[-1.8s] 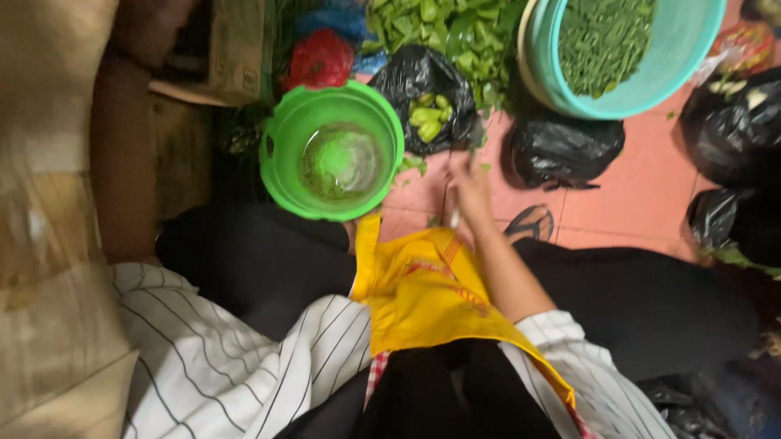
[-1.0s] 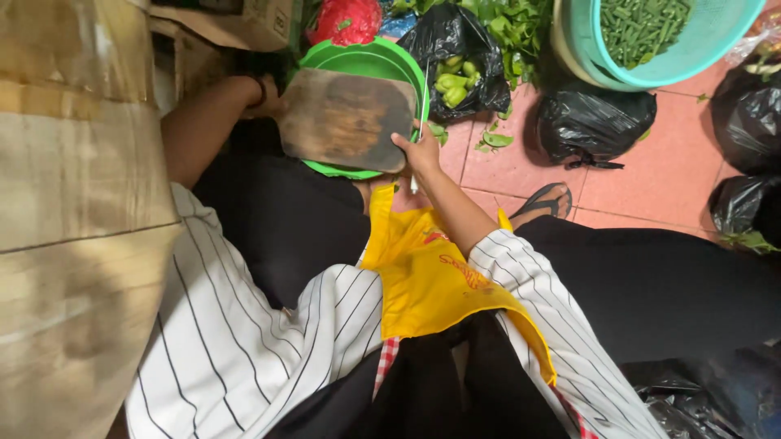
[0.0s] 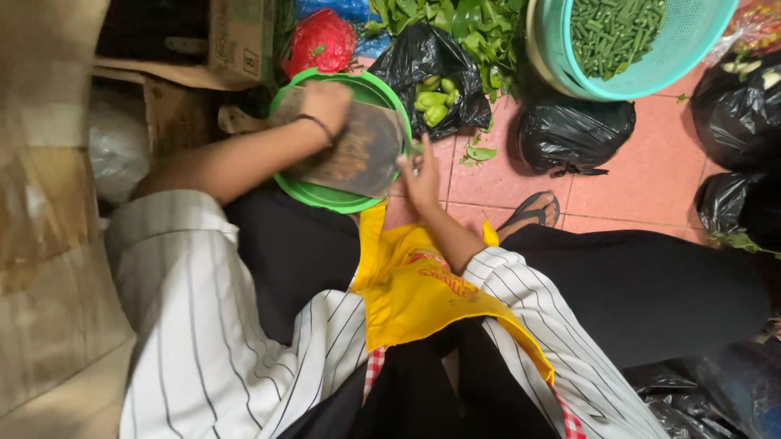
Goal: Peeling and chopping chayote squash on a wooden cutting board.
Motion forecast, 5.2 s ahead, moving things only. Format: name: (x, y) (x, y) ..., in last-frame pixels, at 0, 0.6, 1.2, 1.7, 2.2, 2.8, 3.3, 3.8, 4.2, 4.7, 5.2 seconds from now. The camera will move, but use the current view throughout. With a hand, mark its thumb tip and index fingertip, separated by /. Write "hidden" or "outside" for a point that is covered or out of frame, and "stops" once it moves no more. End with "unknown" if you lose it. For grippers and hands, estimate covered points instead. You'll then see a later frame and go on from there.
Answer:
wooden cutting board: (344, 145) (325, 144) stops
kitchen knife: (409, 159) (486, 114) (488, 104) (408, 140) (461, 111) (430, 125) (449, 117) (458, 111) (444, 111) (441, 119) (479, 136)
green chayote squash: hidden (427, 95) (430, 101) (367, 126) (401, 125) (436, 111) (442, 117) (441, 120) (436, 120) (431, 111) (445, 120)
left hand: (340, 96)/(338, 100) (434, 132)/(435, 104) (428, 105)/(421, 87) (373, 130)/(358, 115) (401, 134)/(391, 97) (421, 106)/(424, 87) (446, 119)/(440, 95) (447, 120)/(442, 94) (440, 121)/(427, 93) (427, 105)/(425, 76) (438, 111)/(437, 87)
right hand: (399, 161)/(426, 136) (468, 135)/(477, 119) (470, 134)/(484, 117) (415, 173)/(426, 170) (457, 153)/(469, 120) (443, 165)/(455, 134) (460, 155)/(470, 126) (465, 150)/(475, 119) (454, 156)/(468, 119) (451, 157)/(459, 123) (477, 150)/(482, 129)

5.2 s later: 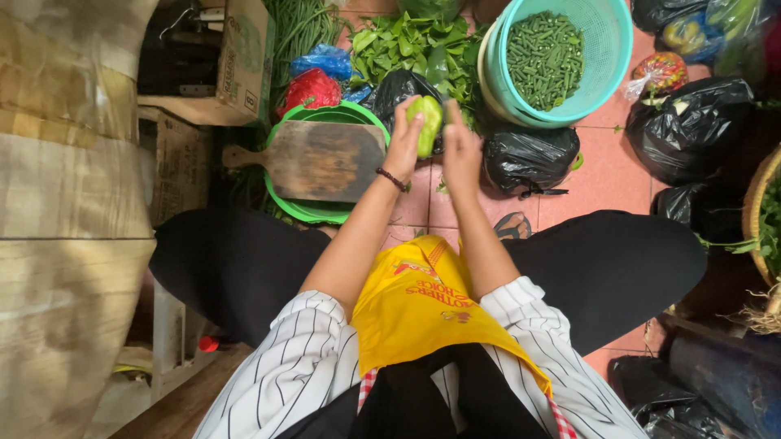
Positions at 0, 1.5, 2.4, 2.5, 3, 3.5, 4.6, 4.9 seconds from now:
wooden cutting board: (322, 161) (322, 161) (322, 161) (322, 161) (344, 179) (370, 190) (395, 186) (394, 185)
kitchen knife: (449, 112) (415, 117) (396, 205) (391, 205) (429, 162) (453, 156) (450, 227) (460, 232)
green plastic basin: (327, 163) (327, 163) (327, 163) (330, 172) (351, 187) (379, 202) (375, 196) (375, 196)
green chayote squash: (425, 122) (413, 120) (355, 103) (348, 104) (367, 176) (397, 186) (375, 170) (378, 172)
left hand: (418, 113)/(415, 97) (401, 108)/(405, 94) (348, 101)/(336, 81) (342, 106)/(323, 88) (370, 183)/(360, 162) (387, 175)/(398, 171) (374, 152)/(373, 152) (365, 151)/(362, 154)
right hand: (449, 125)/(451, 106) (427, 145)/(429, 117) (375, 202)/(388, 209) (369, 207)/(382, 211) (412, 182)/(419, 179) (442, 181)/(454, 177) (446, 193)/(449, 191) (445, 197)/(446, 193)

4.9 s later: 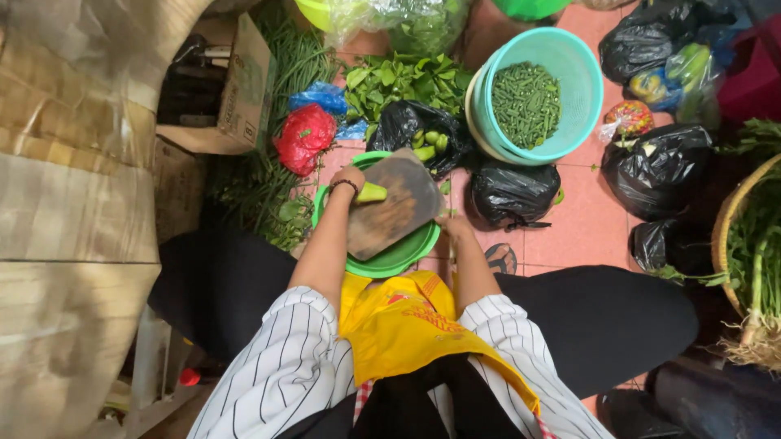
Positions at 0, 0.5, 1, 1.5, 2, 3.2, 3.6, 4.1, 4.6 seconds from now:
wooden cutting board: (386, 205) (375, 201) (372, 193) (376, 194) (380, 194) (382, 241) (376, 203) stops
kitchen knife: (450, 250) (441, 243) (438, 223) (447, 192) (444, 187) (443, 187) (419, 210) (411, 215) (436, 218)
green chayote squash: (370, 193) (360, 183) (372, 174) (380, 172) (370, 173) (381, 193) (390, 212) (392, 202) (393, 196)
left hand: (357, 173)/(354, 175) (351, 165)/(345, 162) (358, 153)/(354, 156) (371, 151)/(367, 153) (369, 177)/(365, 173) (375, 186)/(372, 183) (389, 221)/(398, 202) (396, 212)/(400, 199) (399, 207)/(401, 194)
right hand: (435, 216)/(436, 212) (429, 212)/(428, 216) (432, 213)/(430, 218) (432, 201)/(435, 202) (427, 200)/(436, 201) (431, 207)/(444, 196) (422, 229)/(429, 220) (417, 243)/(424, 235) (429, 237)/(435, 225)

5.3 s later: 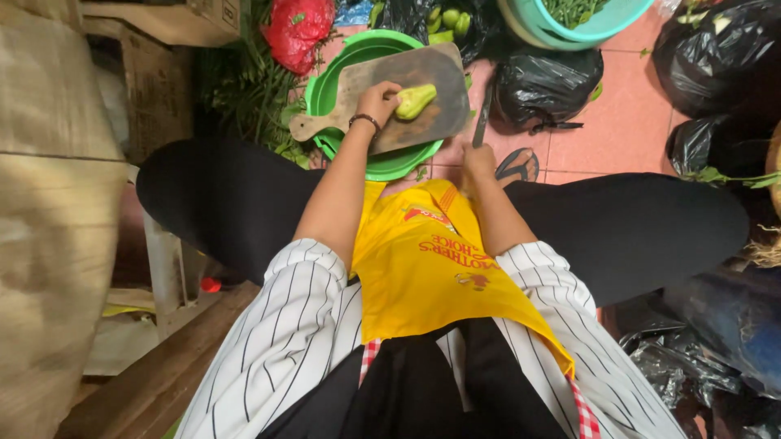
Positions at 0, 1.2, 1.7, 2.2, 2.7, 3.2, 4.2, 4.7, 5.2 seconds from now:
kitchen knife: (482, 119) (434, 73) (441, 70) (449, 65) (460, 69) (469, 64) (461, 69) (482, 49) (482, 48)
green chayote squash: (414, 101) (442, 64) (444, 65) (450, 71) (451, 71) (458, 76) (455, 63) (465, 73) (464, 74)
left hand: (399, 99)/(398, 87) (438, 91)/(436, 45) (448, 91)/(439, 46) (453, 96)/(444, 56) (453, 99)/(444, 54) (459, 103)/(452, 56) (458, 95)/(449, 47) (468, 104)/(462, 53) (464, 105)/(457, 49)
right hand: (464, 146)/(469, 152) (447, 108)/(455, 77) (459, 101)/(464, 70) (464, 102)/(471, 69) (478, 96)/(486, 64) (480, 97)/(487, 65) (477, 101)/(485, 70) (497, 90)/(508, 61) (490, 93)/(498, 61)

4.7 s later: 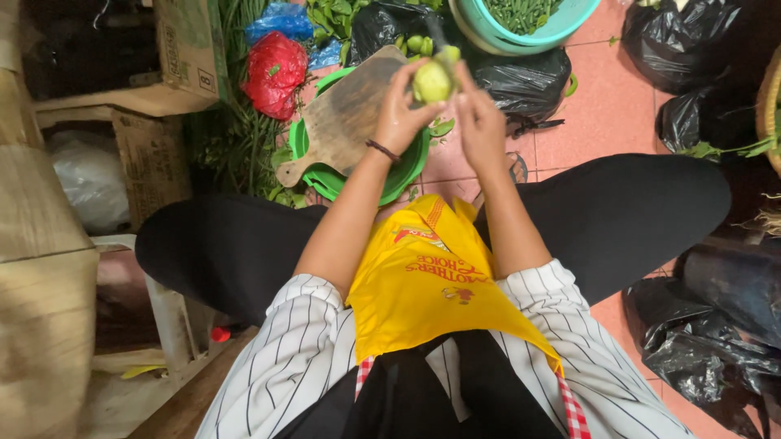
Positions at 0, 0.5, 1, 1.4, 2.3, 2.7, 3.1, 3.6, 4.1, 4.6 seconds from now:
kitchen knife: (444, 56) (444, 55) (455, 59) (492, 59) (449, 85) (409, 96) (387, 114) (387, 115) (386, 113) (396, 78)
green chayote squash: (434, 80) (433, 82) (438, 88) (417, 74) (384, 106) (375, 101) stops
left hand: (443, 109)/(428, 63) (439, 111)/(422, 60) (442, 118)/(435, 66) (406, 92)/(411, 70) (371, 95)/(380, 102) (376, 121)/(357, 91) (376, 117)/(359, 95) (377, 118)/(359, 98) (375, 116)/(357, 96) (382, 114)/(364, 92)
right hand: (466, 92)/(472, 62) (460, 97)/(462, 64) (474, 95)/(479, 59) (488, 97)/(504, 65) (452, 128)/(460, 96) (421, 134)/(429, 119) (401, 148)/(414, 146) (402, 147)/(414, 143) (400, 145)/(411, 140) (394, 95)/(396, 82)

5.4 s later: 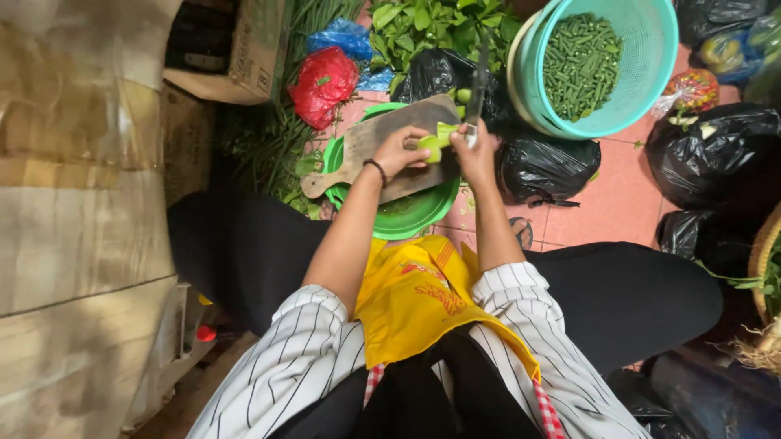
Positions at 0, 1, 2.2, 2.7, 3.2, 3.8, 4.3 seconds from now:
kitchen knife: (477, 93) (462, 91) (423, 169) (421, 172) (415, 159) (431, 157) (431, 164)
green chayote squash: (428, 149) (421, 137) (411, 153) stops
left hand: (426, 148)/(425, 130) (423, 142)/(422, 125) (412, 157)/(404, 144) (412, 160)/(405, 148) (411, 158)/(405, 146) (413, 153)/(405, 141) (403, 154)/(400, 144)
right hand: (451, 134)/(460, 128) (445, 139)/(454, 134) (439, 204)/(443, 205) (438, 204)/(443, 200) (426, 192)/(435, 188) (439, 188)/(446, 184) (440, 198)/(451, 195)

